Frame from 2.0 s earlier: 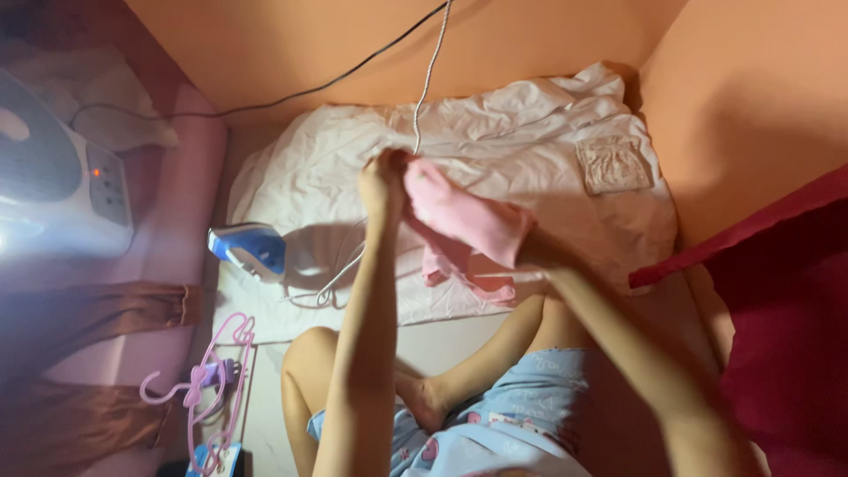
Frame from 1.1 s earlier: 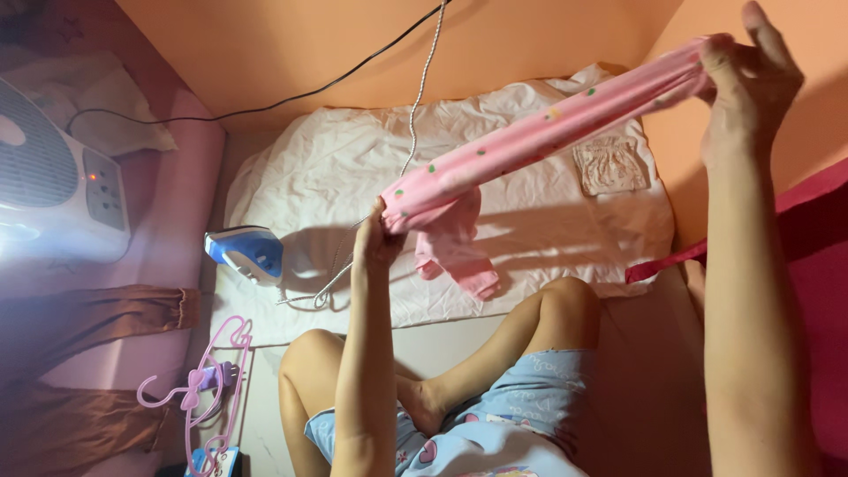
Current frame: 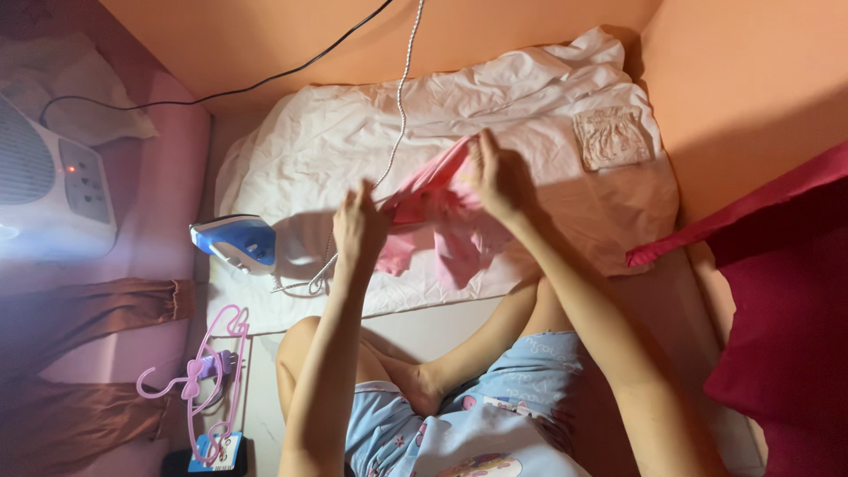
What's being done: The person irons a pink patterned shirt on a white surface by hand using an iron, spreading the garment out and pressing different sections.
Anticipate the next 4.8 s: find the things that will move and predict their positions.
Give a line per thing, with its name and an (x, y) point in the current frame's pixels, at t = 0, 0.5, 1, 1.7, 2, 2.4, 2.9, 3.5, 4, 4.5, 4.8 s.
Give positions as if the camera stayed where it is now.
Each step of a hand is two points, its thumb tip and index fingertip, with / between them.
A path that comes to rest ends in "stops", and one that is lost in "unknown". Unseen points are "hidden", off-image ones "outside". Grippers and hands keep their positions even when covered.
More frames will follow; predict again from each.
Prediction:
pink patterned shirt: (437, 205) (449, 257) (472, 230) (473, 233) (536, 224) (504, 233) (447, 148) (401, 216) (451, 217) (402, 228) (451, 226)
left hand: (393, 206)/(371, 177) (443, 187)/(439, 182) (539, 278)/(537, 269) (507, 263)/(499, 265) (544, 309)/(540, 300) (489, 211)/(494, 203) (304, 125)/(303, 144) (442, 166)/(433, 135) (395, 199)/(395, 194) (495, 242)/(490, 231) (545, 295)/(534, 276)
right hand: (468, 149)/(474, 147) (428, 213)/(433, 210) (426, 172)/(429, 171) (450, 152)/(460, 149) (470, 162)/(481, 159) (497, 153)/(512, 149) (667, 97)/(688, 96) (439, 181)/(436, 166) (467, 140)/(477, 117) (428, 192)/(418, 185) (412, 176)/(406, 176)

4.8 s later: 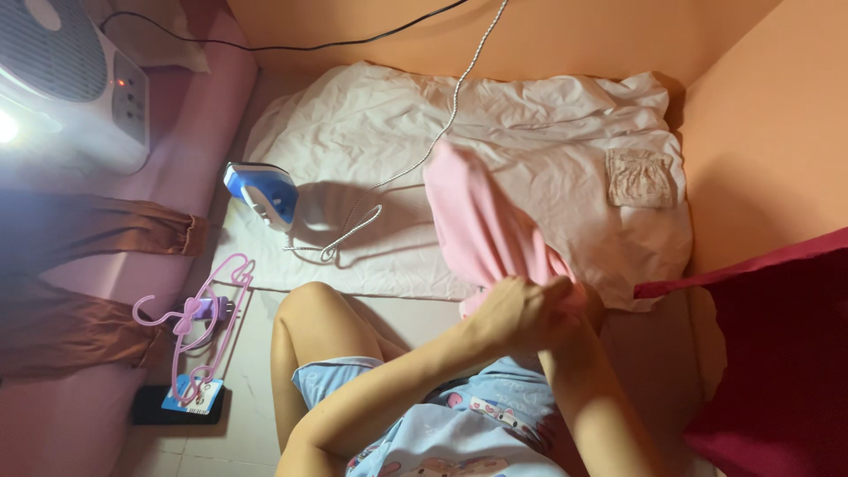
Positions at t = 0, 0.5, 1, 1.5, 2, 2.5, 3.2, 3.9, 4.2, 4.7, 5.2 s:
pink patterned shirt: (490, 232) (481, 244) (504, 199) (530, 136) (527, 118) (520, 120) (567, 136) (563, 197) (489, 174) (490, 88) (466, 181)
left hand: (570, 316)/(561, 295) (431, 187)/(430, 202) (389, 179)/(379, 175) (516, 134)/(511, 118) (446, 108)/(446, 85) (407, 26)/outside (447, 62)/(447, 40) (597, 140)/(604, 120) (530, 68)/(545, 59) outside (395, 234)/(397, 235)
right hand: (463, 176)/(455, 175) (511, 156)/(502, 167) (635, 118)/(624, 125) (553, 71)/(565, 60) (637, 115)/(642, 101) (703, 90)/(732, 95) (783, 82)/(779, 74) (599, 138)/(610, 108) (518, 237)/(523, 217) (635, 66)/(654, 46) (562, 229)/(568, 217)

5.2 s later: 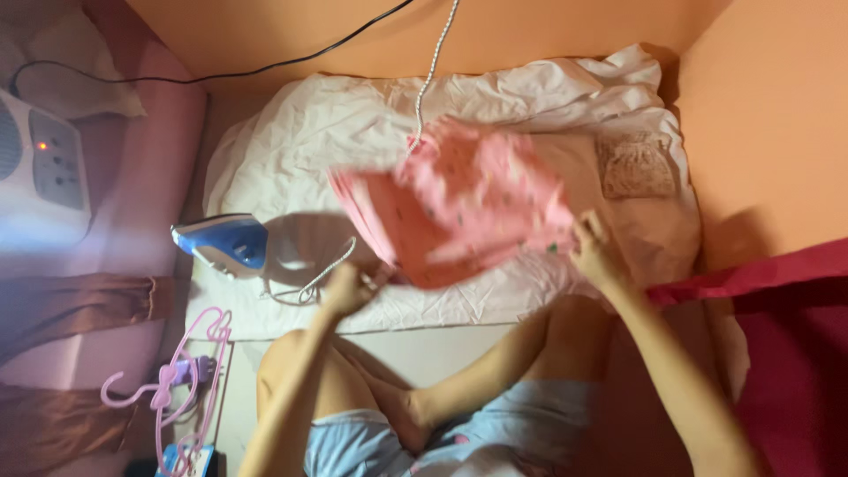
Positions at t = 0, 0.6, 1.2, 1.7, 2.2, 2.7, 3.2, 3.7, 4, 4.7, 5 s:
pink patterned shirt: (457, 205) (464, 252) (467, 275) (470, 276) (474, 271) (475, 266) (478, 272) (472, 272) stops
left hand: (386, 274)/(388, 274) (405, 271)/(402, 250) (415, 227)/(407, 220) (362, 256)/(364, 256) (391, 244)/(373, 235) (352, 248)/(348, 228) (333, 246)/(329, 245) (344, 240)/(330, 242) (342, 237)/(330, 240) (354, 252)/(341, 250) (364, 287)/(348, 272)
right hand: (567, 245)/(573, 231) (514, 230)/(531, 217) (495, 232)/(507, 235) (506, 259)/(517, 253) (529, 240)/(528, 246) (549, 235)/(550, 236) (535, 214)/(541, 219) (506, 215)/(516, 215) (508, 216)/(519, 218) (499, 222)/(523, 214) (474, 229)/(491, 211)

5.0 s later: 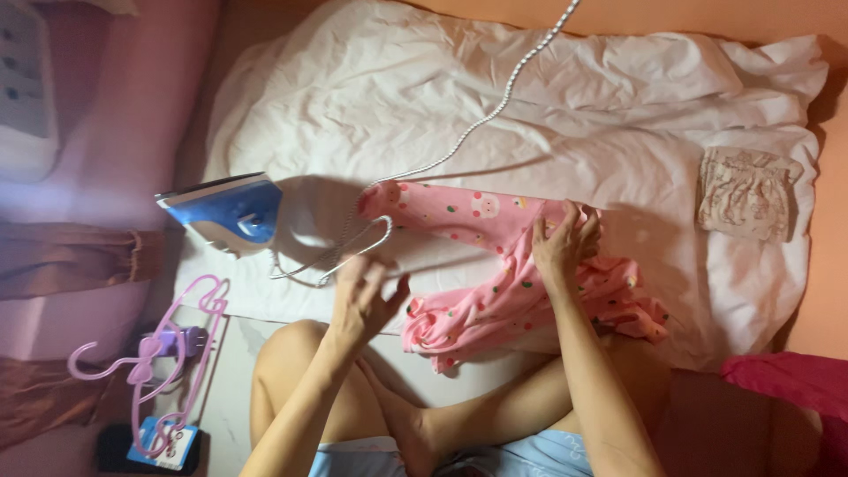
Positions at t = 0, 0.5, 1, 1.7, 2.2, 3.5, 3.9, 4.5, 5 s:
blue and white iron: (228, 212) (228, 212) (216, 214) (318, 198) (249, 179) (346, 218) (342, 215) (339, 221) (438, 241)
left hand: (400, 278)/(383, 257) (322, 231)/(312, 232) (231, 213)/(199, 228) (321, 197)/(296, 159) (249, 191)/(209, 152) (344, 180)/(340, 174) (342, 179)/(338, 169) (339, 202)/(330, 173) (464, 231)/(464, 207)
right hand: (539, 219)/(567, 203) (480, 238)/(489, 211) (500, 231)/(506, 215) (466, 227)/(464, 218) (366, 189)/(366, 182) (514, 192)/(526, 178) (550, 196)/(558, 200) (542, 199)/(547, 189) (577, 217)/(593, 215)

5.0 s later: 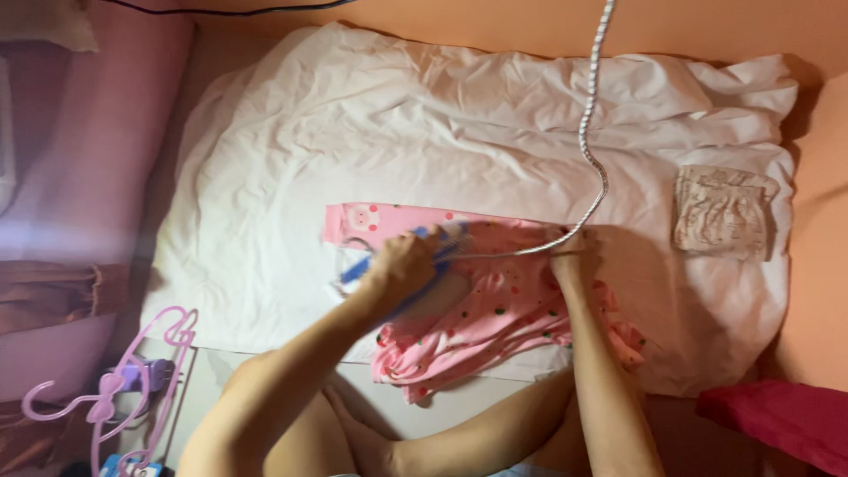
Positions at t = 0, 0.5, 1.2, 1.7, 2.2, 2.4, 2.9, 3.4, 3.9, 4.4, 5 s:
pink patterned shirt: (493, 291) (498, 299) (504, 293) (492, 299) (492, 296) (495, 292) (503, 294) (517, 284) (506, 281) (549, 282) (572, 319)
blue and white iron: (404, 262) (449, 245) (330, 258) (436, 257) (433, 252) (394, 257) (278, 242) (201, 198) (182, 243) (180, 276) (180, 276)
left hand: (429, 253)/(430, 228) (477, 222)/(482, 208) (342, 225)/(329, 200) (458, 254)/(469, 227) (453, 226)/(452, 204) (406, 234)/(406, 211) (281, 201)/(257, 186) (209, 214)/(156, 202) (230, 256)/(154, 266) (295, 290)/(197, 270) (413, 319)/(398, 309)
right hand: (552, 232)/(568, 230) (563, 222)/(571, 230) (565, 224)/(574, 229) (552, 242)/(563, 247) (557, 243)/(569, 254) (555, 244)/(570, 245) (550, 249)/(577, 238) (428, 234)/(442, 201) (425, 227)/(443, 192) (591, 223)/(587, 213) (804, 230)/(781, 203)

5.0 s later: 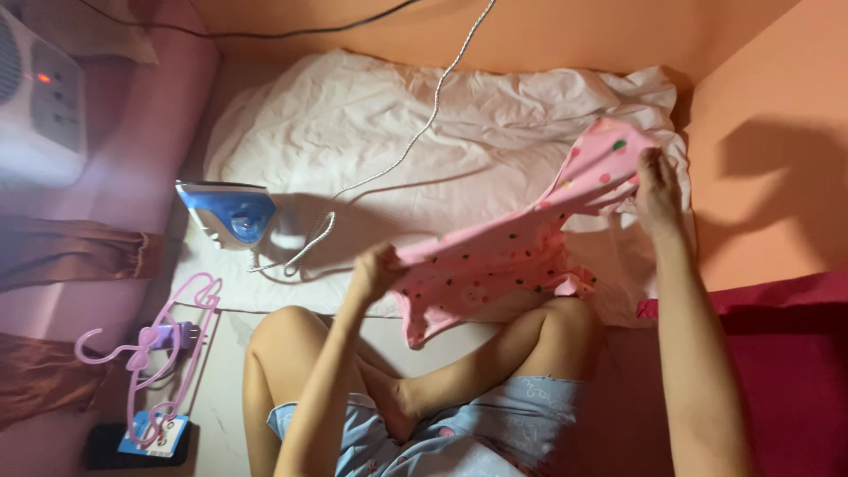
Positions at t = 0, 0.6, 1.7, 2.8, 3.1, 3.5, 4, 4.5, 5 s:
pink patterned shirt: (523, 245) (603, 230) (503, 238) (575, 205) (597, 192) (627, 225) (477, 268) (467, 243) (461, 250)
left hand: (406, 269)/(394, 262) (437, 218)/(436, 215) (376, 251)/(371, 240) (363, 109)/(364, 95) (408, 134)/(392, 92) (363, 157)/(364, 151) (377, 205)/(374, 209) (360, 193)/(358, 191) (363, 235)/(349, 243)
right hand: (649, 153)/(641, 147) (750, 123)/(704, 107) (662, 233)/(638, 229) (846, 108)/(807, 111) outside outside (585, 139)/(591, 120) (524, 128)/(534, 126) (539, 213)/(547, 216)

